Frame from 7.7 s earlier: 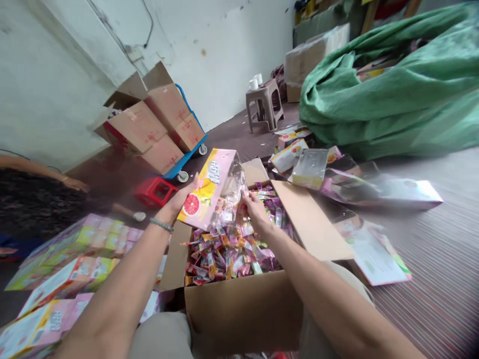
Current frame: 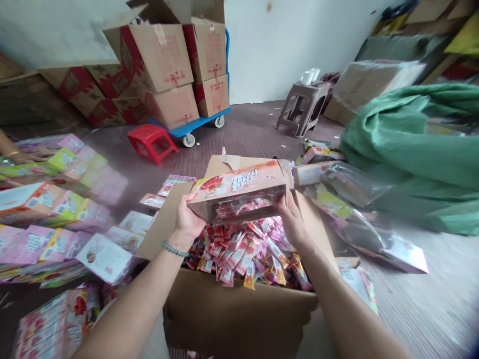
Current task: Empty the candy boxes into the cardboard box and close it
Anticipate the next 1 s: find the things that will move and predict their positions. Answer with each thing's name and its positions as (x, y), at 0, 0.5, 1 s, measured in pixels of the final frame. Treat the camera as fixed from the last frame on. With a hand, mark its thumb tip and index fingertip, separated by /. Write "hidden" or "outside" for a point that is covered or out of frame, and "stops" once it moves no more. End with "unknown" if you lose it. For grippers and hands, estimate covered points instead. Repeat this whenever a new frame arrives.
orange-red fruit candy box: (239, 190) (214, 187) (205, 198)
left hand: (191, 190)/(199, 183) (166, 192)/(177, 185) (177, 207)/(189, 204)
right hand: (281, 197)/(283, 177) (261, 204)/(258, 193) (233, 199)/(239, 189)

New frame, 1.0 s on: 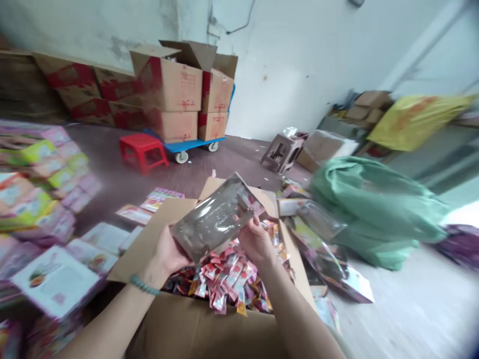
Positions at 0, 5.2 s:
left hand: (185, 222)/(196, 221) outside
right hand: (247, 221)/(249, 213) (201, 301)/(199, 288)

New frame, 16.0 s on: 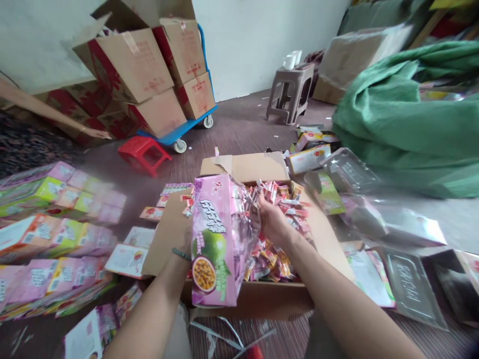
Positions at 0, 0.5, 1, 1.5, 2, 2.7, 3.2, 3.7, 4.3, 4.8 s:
purple passion fruit candy box: (217, 239) (235, 226) (221, 203) (242, 193) (242, 187) (231, 188) (206, 175) (201, 185) (205, 180) (196, 183)
right hand: (246, 201)/(255, 210) (251, 196)/(261, 203) (257, 204)/(245, 195) (265, 202)/(271, 179) (278, 182)/(273, 175) (266, 190)/(264, 169) (240, 208)/(245, 188) (229, 214)/(240, 203) (234, 200)/(247, 181) (263, 188)/(260, 195)

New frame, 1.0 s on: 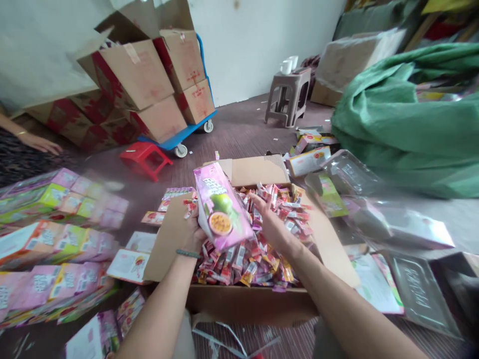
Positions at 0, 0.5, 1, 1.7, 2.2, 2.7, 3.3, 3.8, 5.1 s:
purple passion fruit candy box: (222, 206) (243, 196) (243, 190) (231, 191) (207, 178) (202, 188) (206, 183) (197, 186) (233, 202)
left hand: (203, 200)/(209, 196) (185, 193)/(201, 193) (204, 195)/(206, 188) (199, 200)/(204, 200) (171, 194)/(187, 184) (158, 199)/(174, 187) (174, 198)/(188, 189) (179, 202)/(195, 198) (195, 199)/(205, 192)
right hand: (257, 207)/(246, 198) (266, 205)/(272, 181) (278, 185)/(274, 178) (266, 193)/(264, 172) (241, 211)/(246, 191) (229, 217)/(241, 206) (234, 204)/(247, 184) (264, 191)/(261, 198) (233, 236)/(232, 236)

